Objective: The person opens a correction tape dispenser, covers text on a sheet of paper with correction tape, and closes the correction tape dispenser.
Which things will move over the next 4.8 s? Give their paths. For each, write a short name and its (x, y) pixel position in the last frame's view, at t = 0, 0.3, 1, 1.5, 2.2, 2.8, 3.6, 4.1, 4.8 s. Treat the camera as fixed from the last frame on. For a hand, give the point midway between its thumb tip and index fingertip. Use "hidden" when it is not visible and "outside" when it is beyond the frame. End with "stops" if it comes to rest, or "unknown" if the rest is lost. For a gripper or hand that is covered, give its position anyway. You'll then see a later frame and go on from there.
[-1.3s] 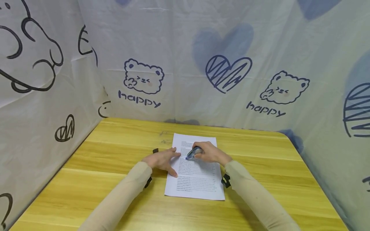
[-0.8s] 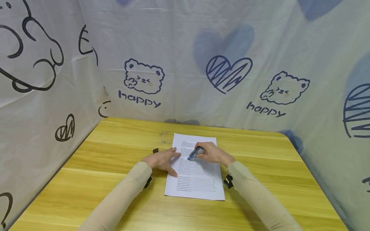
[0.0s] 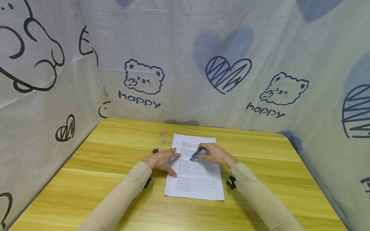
blue correction tape dispenser: (199, 153) (201, 154) (202, 154) (204, 154) (207, 154) (209, 154) (211, 155) stops
right hand: (196, 153) (197, 153) (198, 153) (200, 153) (203, 153) (205, 154) stops

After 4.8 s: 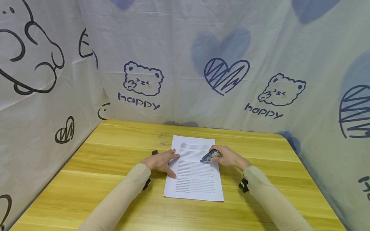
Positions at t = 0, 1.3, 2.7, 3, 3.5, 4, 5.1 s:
blue correction tape dispenser: (211, 155) (211, 154) (206, 157) (200, 157) (195, 159) stops
printed white paper sheet: (194, 167) (194, 167) (196, 156) stops
right hand: (207, 155) (206, 152) (202, 154) (196, 156) (192, 158) stops

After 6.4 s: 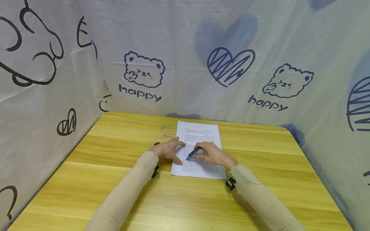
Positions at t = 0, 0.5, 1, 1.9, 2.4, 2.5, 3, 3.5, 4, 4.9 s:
blue correction tape dispenser: (197, 153) (196, 153) (196, 153) (199, 153) (201, 153) (201, 153) (203, 153) (205, 154) (206, 154) (211, 154)
right hand: (193, 152) (193, 152) (194, 152) (197, 152) (198, 152) (198, 152) (200, 153) (202, 153) (204, 153) (207, 153)

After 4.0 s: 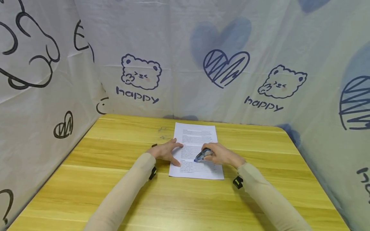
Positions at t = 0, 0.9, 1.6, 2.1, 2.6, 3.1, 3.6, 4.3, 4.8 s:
blue correction tape dispenser: (204, 155) (208, 154) (210, 155) (212, 155) (213, 155) (209, 154) (208, 150) stops
right hand: (201, 154) (204, 154) (207, 154) (209, 154) (209, 154) (207, 153) stops

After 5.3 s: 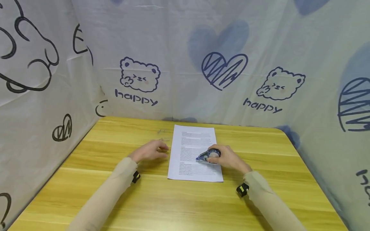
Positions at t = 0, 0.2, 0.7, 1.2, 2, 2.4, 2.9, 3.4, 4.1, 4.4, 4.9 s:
blue correction tape dispenser: (209, 155) (209, 156) (207, 159) (206, 158) (206, 155) (206, 155) (206, 154) (206, 152) (207, 149) stops
small dark dispenser cap: (153, 148) (153, 148) (153, 148) (151, 148) (151, 147) (154, 146) (160, 144) (174, 145) (184, 147) (187, 148) (188, 150)
left hand: (168, 151) (164, 150) (156, 149) (153, 149) (154, 149) (158, 149) (165, 145) (176, 145) (186, 147) (188, 148) (190, 149)
right hand: (204, 153) (205, 153) (202, 155) (201, 153) (202, 151) (202, 151) (202, 149) (203, 147) (203, 144) stops

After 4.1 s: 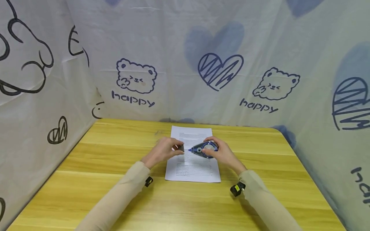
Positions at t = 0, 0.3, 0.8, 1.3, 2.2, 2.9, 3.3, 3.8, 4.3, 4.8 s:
small dark dispenser cap: (181, 148) (184, 149) (185, 150) (187, 151) (187, 150) (187, 150) (187, 150) (187, 149) (190, 145) (190, 144)
left hand: (183, 148) (186, 149) (188, 150) (189, 150) (190, 149) (190, 150) (190, 150) (191, 150) (192, 145) (192, 145)

